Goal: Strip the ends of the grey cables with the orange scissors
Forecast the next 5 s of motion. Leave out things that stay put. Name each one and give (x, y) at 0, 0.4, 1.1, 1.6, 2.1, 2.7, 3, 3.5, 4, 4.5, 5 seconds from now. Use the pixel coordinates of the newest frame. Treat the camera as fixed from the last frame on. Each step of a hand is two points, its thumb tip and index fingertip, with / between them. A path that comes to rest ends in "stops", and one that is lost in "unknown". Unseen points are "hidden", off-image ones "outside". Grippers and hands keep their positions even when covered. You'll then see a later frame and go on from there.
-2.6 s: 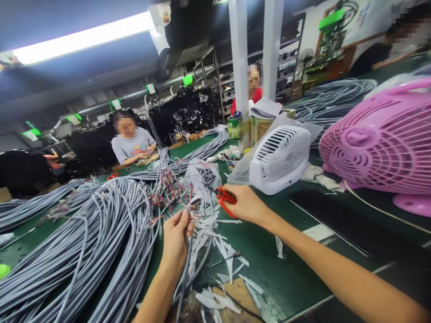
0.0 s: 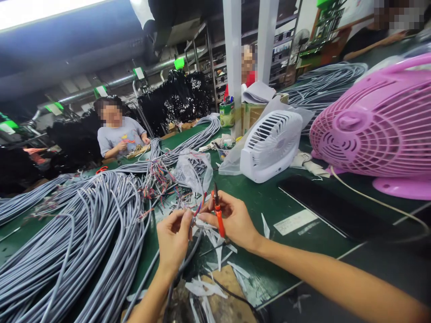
orange scissors: (218, 211) (207, 213) (211, 208) (214, 202) (200, 197) (213, 196) (208, 200) (205, 204) (205, 208) (207, 203) (200, 220)
grey cable: (156, 259) (150, 277) (161, 251) (154, 262) (175, 259) (180, 246) (179, 245) (180, 245) (180, 248) (180, 240) (178, 248)
left hand: (193, 211)/(194, 222) (198, 220)/(199, 220) (202, 219)/(201, 222) (184, 208)/(180, 214) (180, 208)/(176, 210) (181, 206)/(164, 195) (183, 205)/(178, 203) (178, 207)/(173, 205) (172, 207)/(173, 213) (178, 210)/(178, 206) (167, 223)/(180, 226)
right hand: (195, 216)/(210, 212) (193, 220)/(203, 212) (202, 214)/(205, 207) (193, 208)/(206, 200) (180, 201)/(192, 195) (189, 203)/(203, 197) (186, 209)/(198, 200) (184, 215)/(197, 207) (184, 218)/(197, 209) (190, 202)/(201, 201) (187, 221)/(198, 218)

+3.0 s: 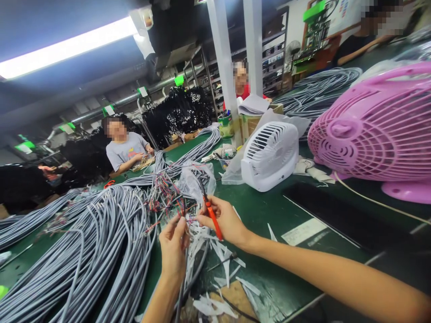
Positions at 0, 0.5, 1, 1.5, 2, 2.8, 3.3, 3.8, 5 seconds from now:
orange scissors: (211, 213) (208, 216) (208, 220) (210, 215) (205, 232) (208, 234) (210, 226) (212, 204) (208, 213)
grey cable: (186, 257) (186, 258) (187, 261) (186, 253) (185, 261) (183, 263) (186, 256) (188, 253) (185, 321)
left hand: (188, 217)/(184, 215) (184, 220)/(179, 217) (178, 219)/(179, 225) (184, 222)/(184, 218) (174, 235)/(185, 239) (175, 235)/(189, 247) (179, 225)/(179, 217) (173, 209)/(177, 221) (210, 321)/(206, 285)
right hand: (191, 221)/(203, 212) (189, 228)/(202, 219) (190, 230)/(202, 221) (194, 215)/(206, 213) (193, 233)/(203, 230) (203, 230)/(208, 234) (203, 221)/(215, 232) (206, 202)/(214, 211) (207, 211)/(211, 217)

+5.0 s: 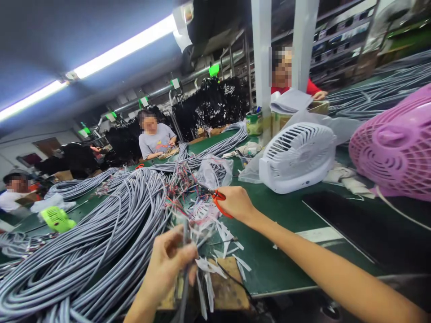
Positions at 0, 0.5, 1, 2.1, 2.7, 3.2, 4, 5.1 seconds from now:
orange scissors: (218, 197) (219, 199) (219, 200) (221, 200) (224, 192) (221, 193) (221, 195) (240, 175)
pair of grey cables: (203, 228) (203, 228) (203, 228) (203, 228) (203, 228) (196, 238) (198, 228) (221, 204)
right hand: (218, 195)/(220, 201) (219, 195)/(220, 198) (219, 198)/(219, 199) (223, 199)/(224, 202) (218, 189)/(223, 195) (221, 191)/(223, 196) (220, 193)/(221, 198) (226, 166)/(245, 179)

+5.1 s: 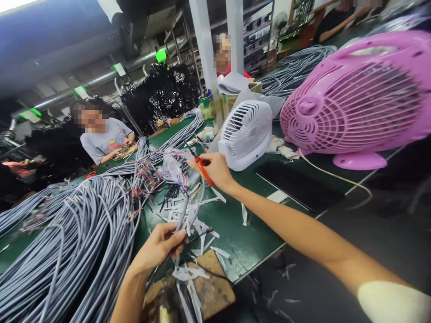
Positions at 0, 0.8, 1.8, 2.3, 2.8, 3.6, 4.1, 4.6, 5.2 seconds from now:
orange scissors: (202, 167) (200, 172) (192, 178) (197, 166) (198, 163) (184, 192) (192, 182) (195, 202) (186, 204)
pair of grey cables: (185, 215) (209, 229) (193, 231) (197, 218) (199, 204) (174, 254) (191, 248) (174, 237) (174, 237)
grey cable: hidden hidden hidden hidden hidden (121, 252) (168, 190) (162, 192) (162, 196)
bunch of white wrapping scraps: (178, 212) (178, 212) (178, 212) (180, 190) (171, 158) hidden hidden hidden hidden
left hand: (190, 229)/(187, 245) (202, 242)/(206, 240) (189, 236)/(171, 202) (181, 195)/(181, 196) (177, 159)/(170, 155) (120, 252)/(117, 246) (170, 193)/(171, 187) (163, 197)/(162, 191) (163, 200)/(165, 193)
right hand: (186, 160)/(208, 170) (184, 167)/(207, 173) (186, 174)/(202, 181) (189, 166)/(205, 175) (192, 165)/(202, 174) (185, 186)/(197, 193) (183, 177)/(194, 187) (195, 199)/(194, 197) (202, 228)/(202, 234)

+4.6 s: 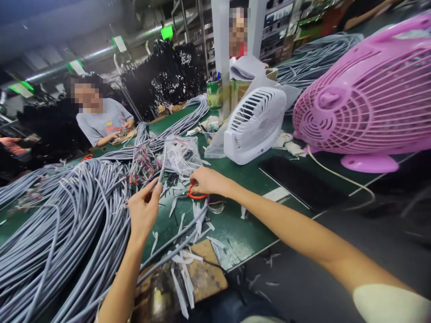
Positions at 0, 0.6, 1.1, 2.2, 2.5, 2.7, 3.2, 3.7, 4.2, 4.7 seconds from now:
orange scissors: (194, 191) (186, 182) stops
grey cable: (160, 179) (160, 183) (158, 180) (177, 189) (176, 191) (177, 191) (165, 189) (164, 190) (167, 191) (169, 191)
left hand: (161, 184)/(160, 179) (161, 188)/(164, 181) (157, 184)/(159, 178) (175, 195)/(184, 198) (177, 196)/(186, 202) (177, 198)/(183, 189) (164, 194)/(168, 186) (165, 196)/(167, 188) (166, 196)/(172, 190) (167, 195)/(175, 189)
right hand: (193, 188)/(192, 186) (198, 217)/(198, 222) (207, 204)/(205, 211) (173, 172)/(180, 181) (169, 178)/(178, 186) (170, 175)/(180, 184) (172, 188)/(182, 205) (175, 187)/(189, 205) (175, 189)/(190, 206) (173, 189)/(188, 211)

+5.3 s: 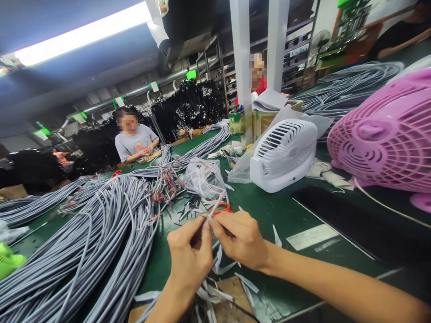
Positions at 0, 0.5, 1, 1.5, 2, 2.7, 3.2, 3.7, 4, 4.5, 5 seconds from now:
grey cable: (208, 219) (195, 205) (197, 209) (204, 212) (205, 216) (203, 214) (202, 210) (205, 217) (203, 215) (195, 208) (201, 210)
left hand: (206, 220)/(212, 217) (198, 210)/(200, 209) (200, 214)/(200, 210) (203, 217)/(207, 216) (202, 218)/(206, 218) (203, 218)/(204, 210) (199, 217)/(202, 207) (203, 220)/(205, 210) (199, 214)/(203, 211) (196, 211)/(199, 208) (203, 215)/(209, 221)
right hand: (212, 223)/(213, 239) (213, 205)/(229, 226) (209, 210)/(225, 230) (210, 210)/(225, 232) (209, 216)/(214, 234) (209, 213)/(216, 234) (209, 212)/(220, 231) (210, 219)/(214, 239) (204, 228)/(213, 251) (208, 202)/(210, 209) (207, 207)/(215, 224)

